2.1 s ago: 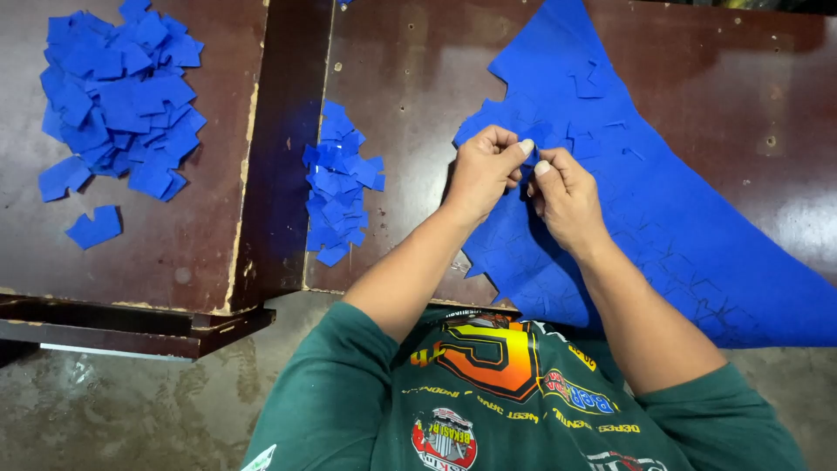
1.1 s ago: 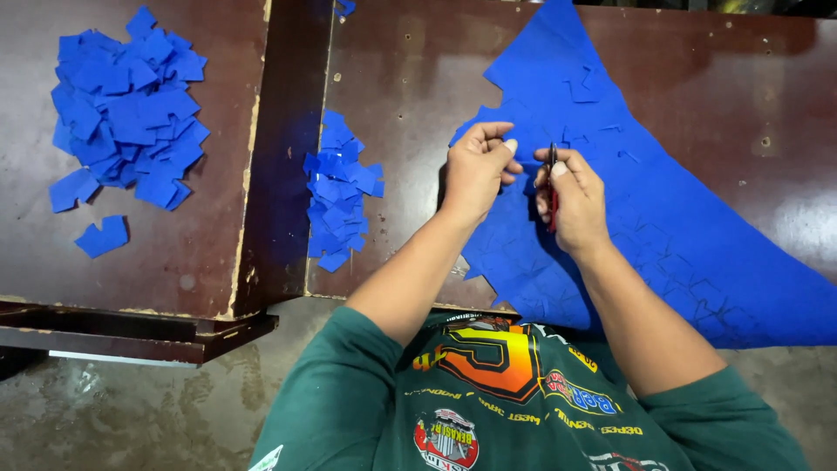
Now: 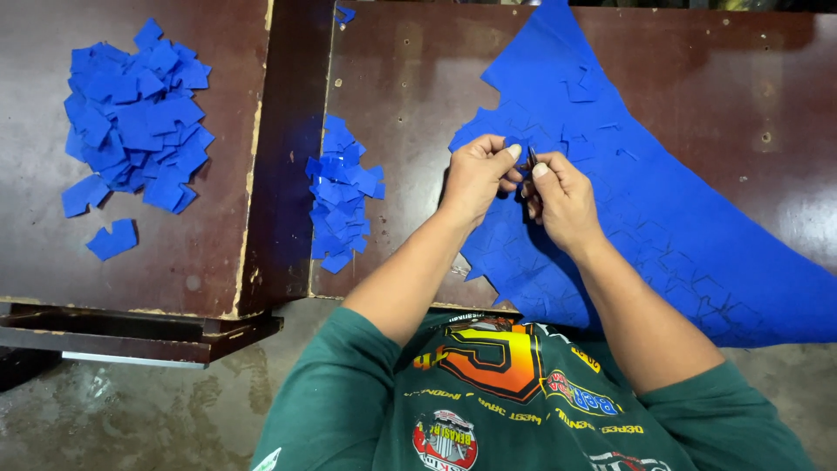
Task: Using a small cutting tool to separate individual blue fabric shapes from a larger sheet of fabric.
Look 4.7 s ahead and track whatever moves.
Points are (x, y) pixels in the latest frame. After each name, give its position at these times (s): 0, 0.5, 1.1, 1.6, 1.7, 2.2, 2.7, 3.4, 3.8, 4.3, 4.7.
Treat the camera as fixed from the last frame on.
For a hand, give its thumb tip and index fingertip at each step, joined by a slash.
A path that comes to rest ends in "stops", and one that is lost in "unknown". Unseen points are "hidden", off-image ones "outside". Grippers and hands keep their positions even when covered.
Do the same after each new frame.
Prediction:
red-handled thread snips: (535, 179) (533, 182) (533, 182) (565, 182) (571, 177) (571, 167) (536, 179) (535, 177) (535, 177) (536, 177) (550, 177)
small blue fabric cutout: (519, 150) (520, 151) (525, 148) (535, 152) (536, 163) (538, 176) (518, 157) (518, 161) (518, 161) (523, 164) (527, 164)
left hand: (514, 149)/(518, 149) (515, 149)/(517, 152) (522, 155)/(522, 160) (519, 158)/(529, 150) (519, 161)/(533, 148) (533, 171)/(535, 165) (512, 144)/(511, 138) (516, 149)/(513, 143) (515, 149)/(514, 143) (519, 154)/(518, 147) (519, 156)/(524, 139)
right hand: (539, 168)/(522, 171) (537, 167)/(525, 167) (536, 167)/(524, 170) (578, 147)/(558, 142) (572, 148)/(561, 140) (549, 161)/(556, 148) (537, 166)/(517, 168) (537, 165)/(519, 174) (537, 164)/(520, 173) (538, 161)/(525, 175) (558, 150)/(538, 153)

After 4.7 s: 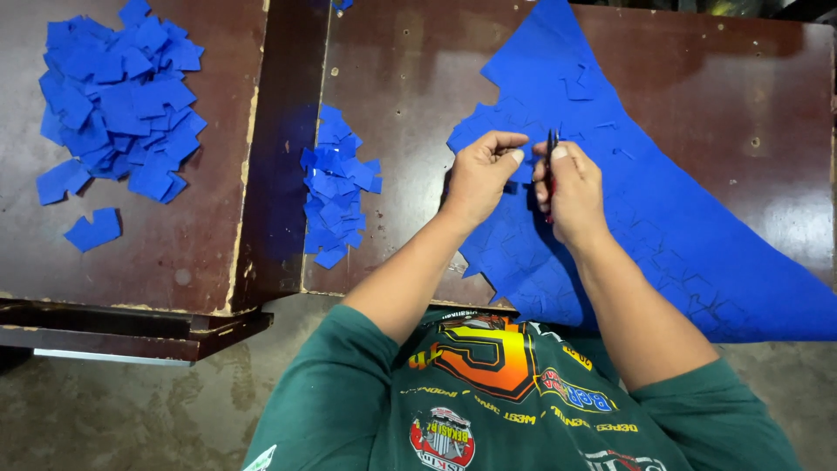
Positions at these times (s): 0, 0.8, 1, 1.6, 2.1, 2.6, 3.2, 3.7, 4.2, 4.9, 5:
red-handled thread snips: (549, 175) (564, 178) (557, 179) (536, 174) (528, 175) (528, 174) stops
small blue fabric cutout: (526, 162) (535, 149) (531, 149) (517, 139) (512, 142) (512, 142) stops
left hand: (518, 154)/(524, 137) (525, 156)/(526, 153) (519, 150)/(523, 149) (507, 140)/(510, 144) stops
right hand: (558, 149)/(537, 151) (571, 146)/(554, 146) (562, 155)/(539, 141) (537, 163)/(519, 159) stops

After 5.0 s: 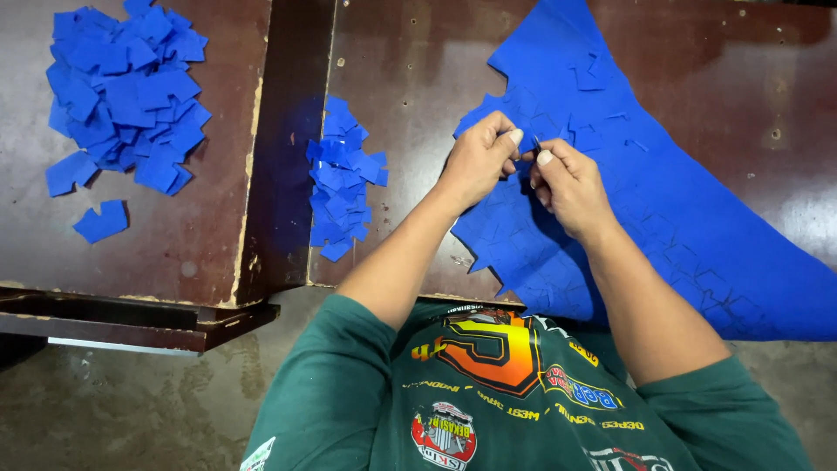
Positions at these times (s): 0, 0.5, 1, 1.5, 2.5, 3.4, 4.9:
large blue fabric sheet: (623, 208) (623, 208) (623, 208) (623, 208) (623, 208) (640, 157) (660, 164)
red-handled thread snips: (543, 165) (542, 165) (548, 163) (558, 174) (556, 171) (643, 107) (670, 134)
small blue fabric cutout: (527, 137) (526, 139) (525, 134) (501, 122) hidden hidden hidden
left hand: (516, 134)/(520, 143) (518, 136)/(520, 143) (514, 131)/(519, 138) (499, 109)/(511, 117) (511, 224)/(501, 173) (524, 196)/(504, 157) (524, 214)/(504, 209)
right hand: (543, 155)/(526, 158) (543, 154)/(526, 158) (549, 149)/(532, 151) (562, 149)/(542, 145) (557, 146)/(542, 145) (635, 119)/(648, 92) (668, 136)/(686, 116)

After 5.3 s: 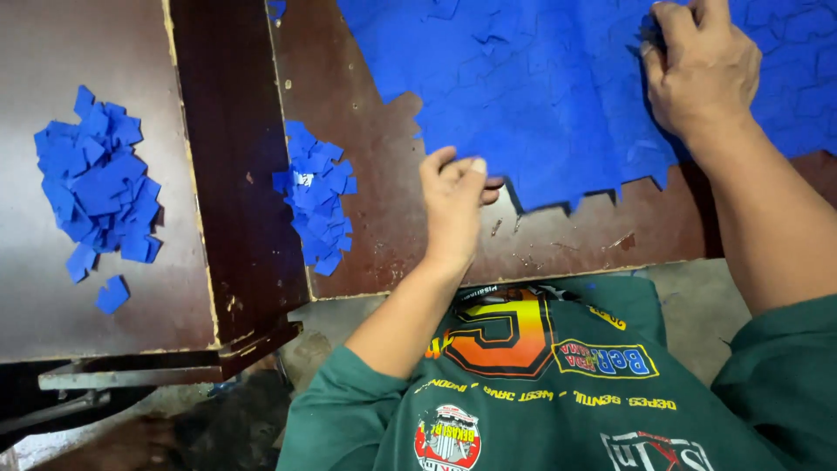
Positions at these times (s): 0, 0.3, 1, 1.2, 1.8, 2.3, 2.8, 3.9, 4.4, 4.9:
large blue fabric sheet: (641, 76) (637, 64) (624, 80) (628, 75) (627, 69) (621, 78) (606, 63) (627, 45) stops
red-handled thread snips: (651, 33) (653, 22) (651, 25) (653, 25) (654, 22) (626, 42) hidden (581, 213) stops
left hand: (477, 164)/(455, 153) (452, 162)/(451, 160) (524, 165)/(512, 191) (529, 162)/(499, 177) (533, 171)/(515, 199) (539, 162)/(533, 182) (543, 153)/(536, 171) (553, 127)/(543, 149) (569, 140)/(560, 172) (565, 144)/(555, 175)
right hand: (647, 48)/(660, 9) (654, 35)/(661, 1) (649, 36)/(659, 6) (652, 37)/(663, 3) (657, 30)/(667, 0) (623, 49)/(627, 17) (667, 66)/(647, 46) (585, 182)/(563, 184) (589, 176)/(569, 185) (590, 175)/(570, 185)

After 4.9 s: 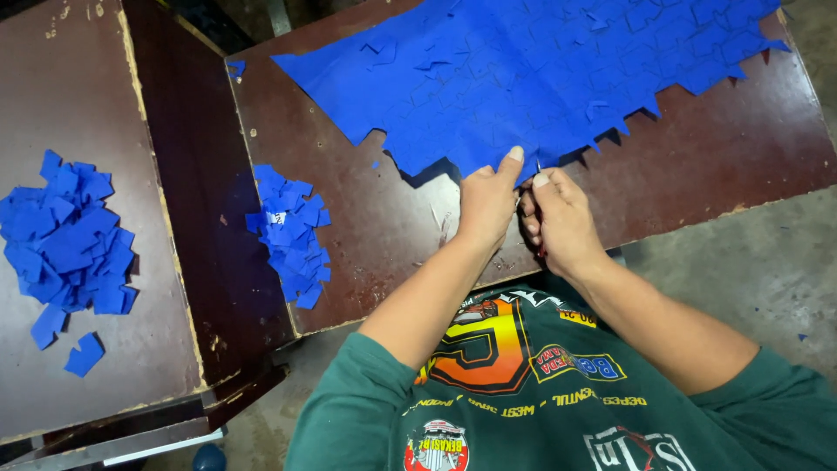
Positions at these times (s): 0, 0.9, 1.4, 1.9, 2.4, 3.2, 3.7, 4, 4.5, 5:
large blue fabric sheet: (549, 69) (551, 72) (551, 73) (550, 73) (548, 72) (541, 68) (535, 73) (529, 73) stops
red-handled thread snips: (540, 209) (539, 202) (538, 201) (539, 201) (553, 223) (518, 198) (512, 200) stops
left hand: (513, 155)/(511, 185) (514, 157)/(509, 188) (515, 158)/(509, 189) (517, 157)/(509, 190) (503, 158)/(500, 182) (480, 168)/(482, 193) (474, 173)/(477, 201) (471, 176)/(474, 204) (472, 177)/(474, 206) (478, 176)/(477, 202)
right hand: (539, 176)/(524, 188) (536, 166)/(528, 192) (536, 169)/(528, 187) (537, 171)/(529, 182) (546, 192)/(525, 196) (511, 182)/(501, 199) (506, 185)/(496, 200) stops

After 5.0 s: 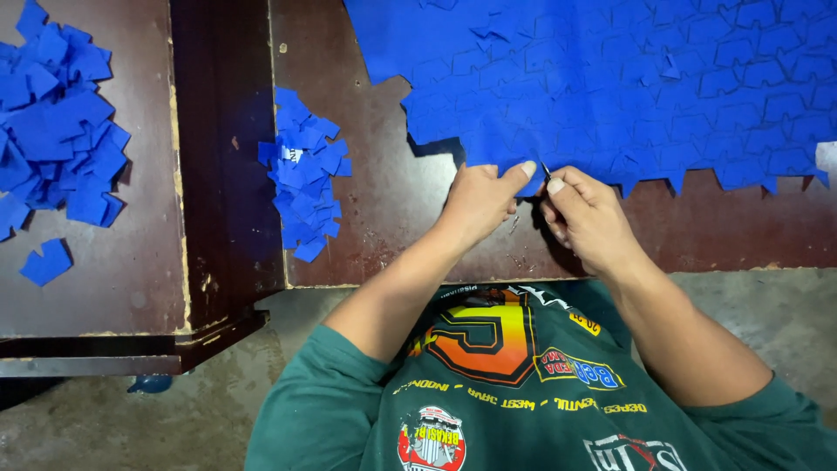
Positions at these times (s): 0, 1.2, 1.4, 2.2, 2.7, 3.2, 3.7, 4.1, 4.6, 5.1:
large blue fabric sheet: (625, 73) (620, 76) (620, 76) (624, 75) (624, 77) (625, 79) (664, 142) (647, 160) (637, 145) (637, 144)
red-handled thread snips: (555, 198) (548, 191) (548, 191) (549, 191) (549, 192) (548, 170) (547, 148) (547, 131) (552, 140) (543, 175)
left hand: (530, 168)/(520, 196) (527, 176)/(518, 196) (527, 178)/(515, 199) (522, 183)/(520, 191) (521, 184)/(521, 187) (516, 176)/(511, 190) (517, 142)/(514, 151) (490, 156)/(496, 141) (484, 120)/(490, 118) (488, 126)/(490, 125)
right hand: (551, 182)/(537, 194) (547, 180)/(532, 191) (547, 182)/(530, 191) (546, 178)/(531, 189) (545, 181)/(528, 189) (603, 97)/(608, 89) (612, 157)/(618, 123) (554, 136)/(544, 132) (546, 113)/(523, 113) (531, 152)/(510, 150)

